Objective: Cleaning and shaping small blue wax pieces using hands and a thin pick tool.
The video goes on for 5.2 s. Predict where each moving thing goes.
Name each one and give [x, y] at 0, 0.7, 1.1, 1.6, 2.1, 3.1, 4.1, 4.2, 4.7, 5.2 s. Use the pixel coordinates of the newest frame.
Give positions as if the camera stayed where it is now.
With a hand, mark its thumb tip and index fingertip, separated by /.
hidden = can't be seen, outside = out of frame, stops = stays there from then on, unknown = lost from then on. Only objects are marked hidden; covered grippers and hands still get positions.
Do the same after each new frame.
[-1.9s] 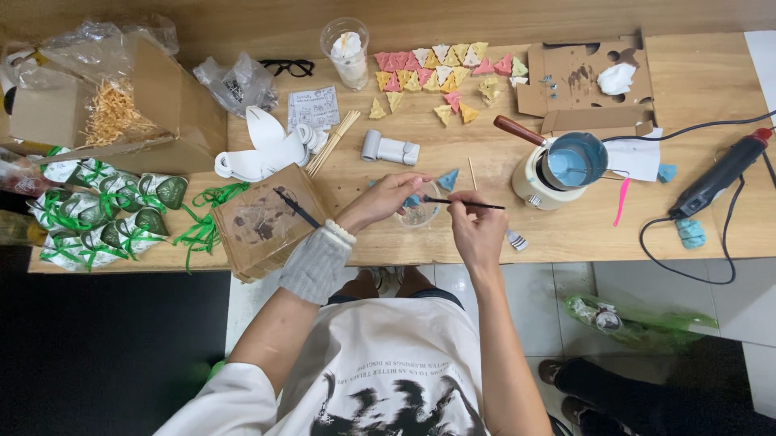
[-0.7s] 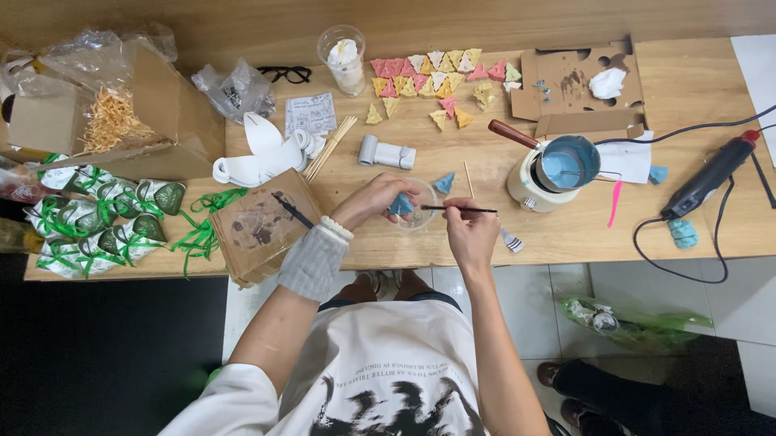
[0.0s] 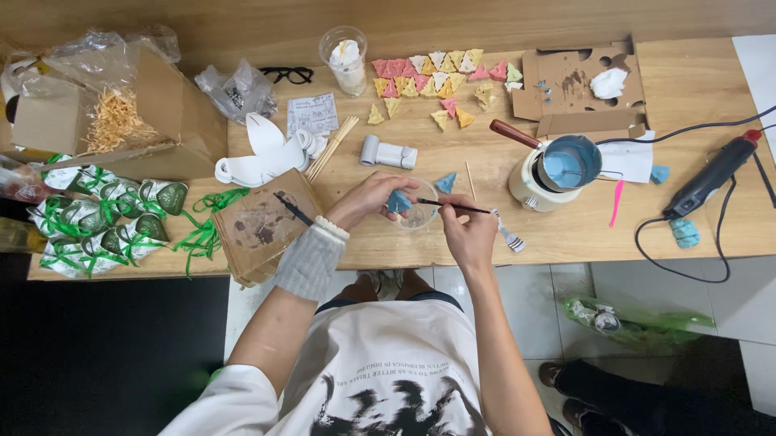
thin dark brush: [455, 206] [461, 208] [442, 213] [455, 204] [458, 205] [457, 209] [446, 207] [454, 208] [440, 206] [430, 216]
left hand: [405, 179]/[416, 189] [403, 167]/[415, 183] [403, 169]/[413, 171] [401, 170]/[414, 178] [399, 170]/[411, 173] [399, 168]/[413, 172] [398, 163]/[418, 184] stops
right hand: [448, 204]/[444, 198] [451, 207]/[445, 202] [434, 214]/[428, 208] [448, 202]/[442, 196] [451, 204]/[445, 199] [450, 206]/[444, 202] [436, 206]/[431, 199] [448, 206]/[441, 201] [430, 205]/[426, 200] [417, 214]/[414, 207]

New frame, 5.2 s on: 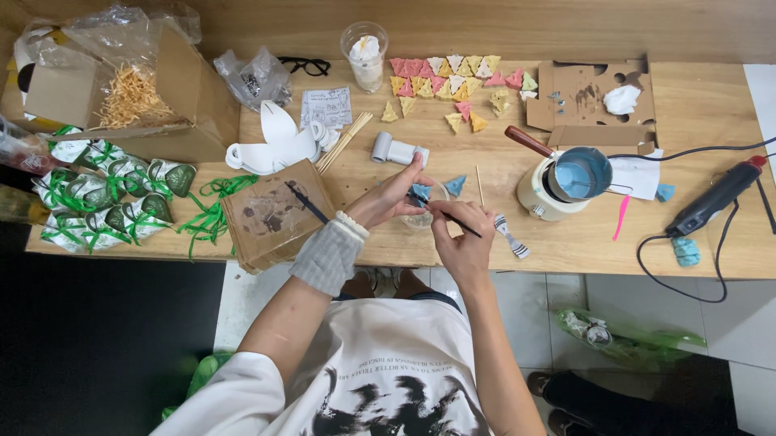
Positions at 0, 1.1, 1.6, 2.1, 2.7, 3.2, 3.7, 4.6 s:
thin dark brush: [447, 216] [477, 205] [470, 202] [469, 203] [465, 208] [478, 207] stops
left hand: [415, 156]/[435, 189] [422, 167]/[443, 190] [422, 177]/[439, 188] [418, 175]/[435, 188] [419, 175]/[434, 186] [403, 161]/[430, 178] stops
right hand: [435, 213]/[432, 206] [469, 203]/[461, 199] [463, 199]/[457, 194] [461, 202]/[456, 195] [461, 206]/[457, 202] [469, 203]/[466, 197] [462, 215]/[456, 209] [464, 209]/[458, 202]

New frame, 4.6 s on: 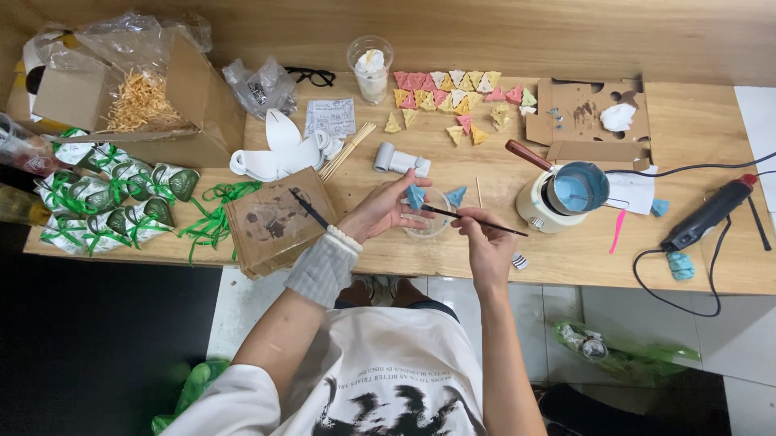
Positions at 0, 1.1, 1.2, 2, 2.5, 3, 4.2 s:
left hand: [408, 170]/[429, 187] [414, 169]/[443, 189] [415, 168]/[443, 189] [414, 167]/[445, 185] [415, 170]/[439, 182] [419, 172]/[438, 184] [426, 176]/[448, 206]

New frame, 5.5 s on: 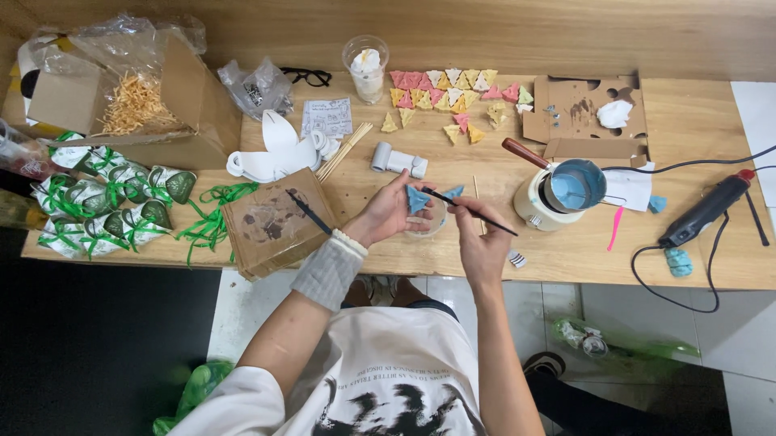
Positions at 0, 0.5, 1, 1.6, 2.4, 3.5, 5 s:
thin dark brush: [469, 211] [452, 215] [460, 220] [458, 226] [467, 219] [449, 217] [471, 212]
blue triangular wax piece: [416, 199] [416, 196] [414, 192] [411, 189] [414, 191] [417, 192] [409, 185]
left hand: [404, 171]/[435, 189] [408, 173]/[430, 187] [406, 171]/[425, 180] [395, 166]/[425, 178] [400, 164]/[433, 176] [407, 169]/[431, 175] [392, 159]/[425, 167]
right hand: [460, 207]/[457, 201] [444, 210]/[440, 202] [452, 214]/[448, 207] [449, 224]/[445, 219] [460, 216]/[454, 208] [437, 214]/[434, 205] [462, 205]/[459, 199]

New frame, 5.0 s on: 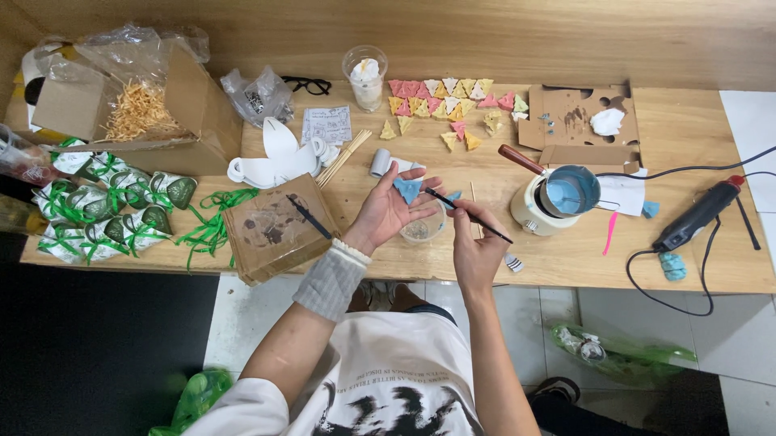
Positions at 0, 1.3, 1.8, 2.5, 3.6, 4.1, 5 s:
thin dark brush: [468, 216] [451, 203] [470, 174] [445, 168] [449, 200] [457, 204] [453, 205]
blue triangular wax piece: [407, 189] [412, 201] [441, 171] hidden [436, 145] stops
left hand: [391, 163]/[423, 172] [392, 170]/[424, 187] [375, 169]/[418, 186] [300, 203]/[343, 201] [388, 157]/[413, 170] [380, 155]/[408, 169] [378, 155]/[409, 170]
right hand: [460, 209]/[456, 203] [411, 225]/[411, 190] [437, 187]/[448, 173] [431, 167]/[435, 165] [451, 181]/[434, 197] [452, 185]/[442, 198] [452, 187]/[439, 200]

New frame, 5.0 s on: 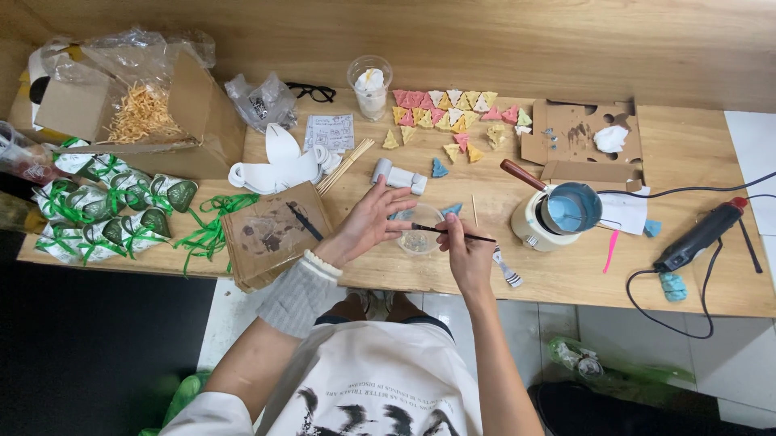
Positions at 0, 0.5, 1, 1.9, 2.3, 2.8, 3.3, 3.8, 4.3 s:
thin dark brush: [453, 233] [451, 226] [455, 236] [448, 249] [432, 247] [434, 247] [437, 250] [460, 249] [438, 251]
left hand: [379, 177]/[411, 190] [386, 182]/[414, 196] [389, 190]/[410, 202] [376, 202]/[407, 208] [379, 205]/[408, 206] [373, 197]/[407, 200] [373, 199]/[407, 202] [363, 193]/[405, 193] [377, 197]/[416, 190]
right hand: [454, 214]/[440, 226] [450, 209]/[439, 220] [445, 219]/[439, 228] [442, 236]/[436, 235] [429, 243]/[431, 241] [428, 244]/[429, 247] [435, 242]/[437, 244] [451, 242]/[452, 246] [432, 248]/[435, 252]

